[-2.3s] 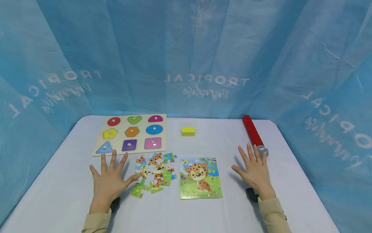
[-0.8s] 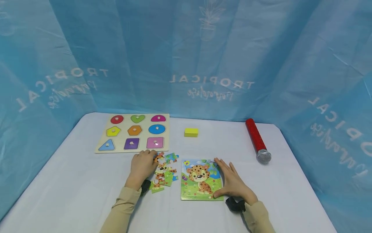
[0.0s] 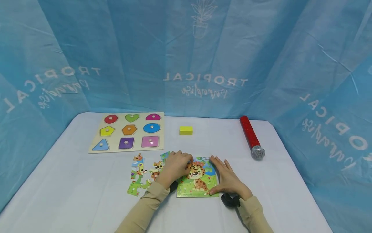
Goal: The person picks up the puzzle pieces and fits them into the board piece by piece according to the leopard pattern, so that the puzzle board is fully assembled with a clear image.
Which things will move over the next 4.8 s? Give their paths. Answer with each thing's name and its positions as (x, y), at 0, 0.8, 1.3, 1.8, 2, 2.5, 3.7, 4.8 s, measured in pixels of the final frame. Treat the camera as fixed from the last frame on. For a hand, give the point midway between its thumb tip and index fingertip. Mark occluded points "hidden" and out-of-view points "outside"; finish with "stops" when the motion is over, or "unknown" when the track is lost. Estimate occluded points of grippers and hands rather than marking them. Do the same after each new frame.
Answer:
sky and leaves corner puzzle piece: (165, 156) (165, 156) (165, 156) (168, 156) (170, 156) (170, 157) (207, 163) (208, 162)
left hand: (186, 163) (187, 163) (161, 157) (162, 153) (166, 155) (166, 153) (203, 163) (193, 162)

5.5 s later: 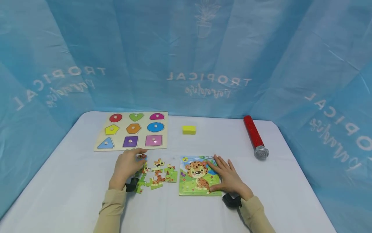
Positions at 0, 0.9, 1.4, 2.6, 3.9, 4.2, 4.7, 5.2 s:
sky and leopard ear corner puzzle piece: (141, 157) (145, 156) (172, 159) (187, 161) stops
leopard face puzzle piece: (159, 164) (159, 164) hidden hidden (160, 163) (168, 163) (199, 172) (200, 172)
left hand: (146, 156) (144, 155) (170, 159) (186, 164) (156, 164) (164, 164) (196, 176) (195, 175)

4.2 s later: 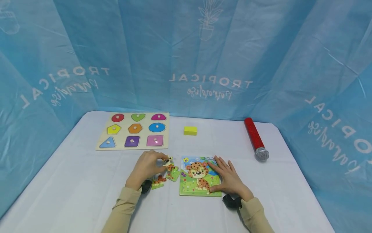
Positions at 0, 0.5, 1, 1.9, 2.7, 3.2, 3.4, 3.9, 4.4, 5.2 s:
leopard face puzzle piece: (168, 162) (198, 172) stops
grass and leopard tail corner puzzle piece: (173, 174) hidden hidden hidden (172, 170) (202, 182) (208, 184) (212, 188) stops
left hand: (164, 164) (195, 176) (194, 175) (188, 171) (172, 170) (197, 181) (204, 184) (192, 176) (168, 169) (164, 168)

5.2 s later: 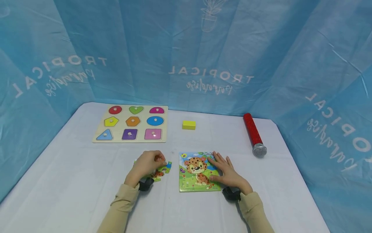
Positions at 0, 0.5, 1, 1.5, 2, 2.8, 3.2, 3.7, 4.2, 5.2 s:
pond and grass edge puzzle piece: (166, 166) (200, 164) (211, 167) stops
leopard cheek and snail puzzle piece: (139, 164) (139, 164) (139, 164) (139, 164) (139, 164) (139, 164) (140, 164) (148, 159) (186, 163) (186, 165)
left hand: (163, 162) (193, 164) (204, 164) (203, 167) (202, 163) (169, 160) (136, 164) (144, 157) (180, 158) (185, 165)

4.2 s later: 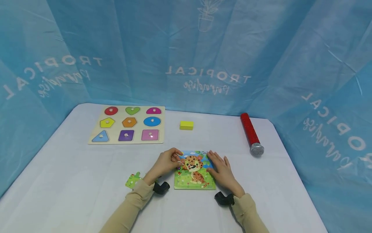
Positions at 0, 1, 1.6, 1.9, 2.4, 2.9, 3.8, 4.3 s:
green grass corner puzzle piece: (133, 181) (133, 181) (133, 181) (133, 181) (133, 181) (133, 181) (156, 173) (183, 175)
left hand: (178, 159) (183, 165) (184, 167) (183, 167) (182, 166) (145, 165) (153, 171) (182, 172)

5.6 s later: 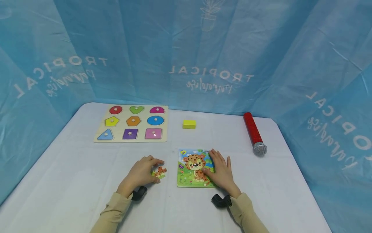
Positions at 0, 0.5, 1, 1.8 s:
leopard paws puzzle piece: (159, 172) (166, 167) (196, 173) (197, 175)
left hand: (158, 171) (167, 165) (196, 170) (197, 176)

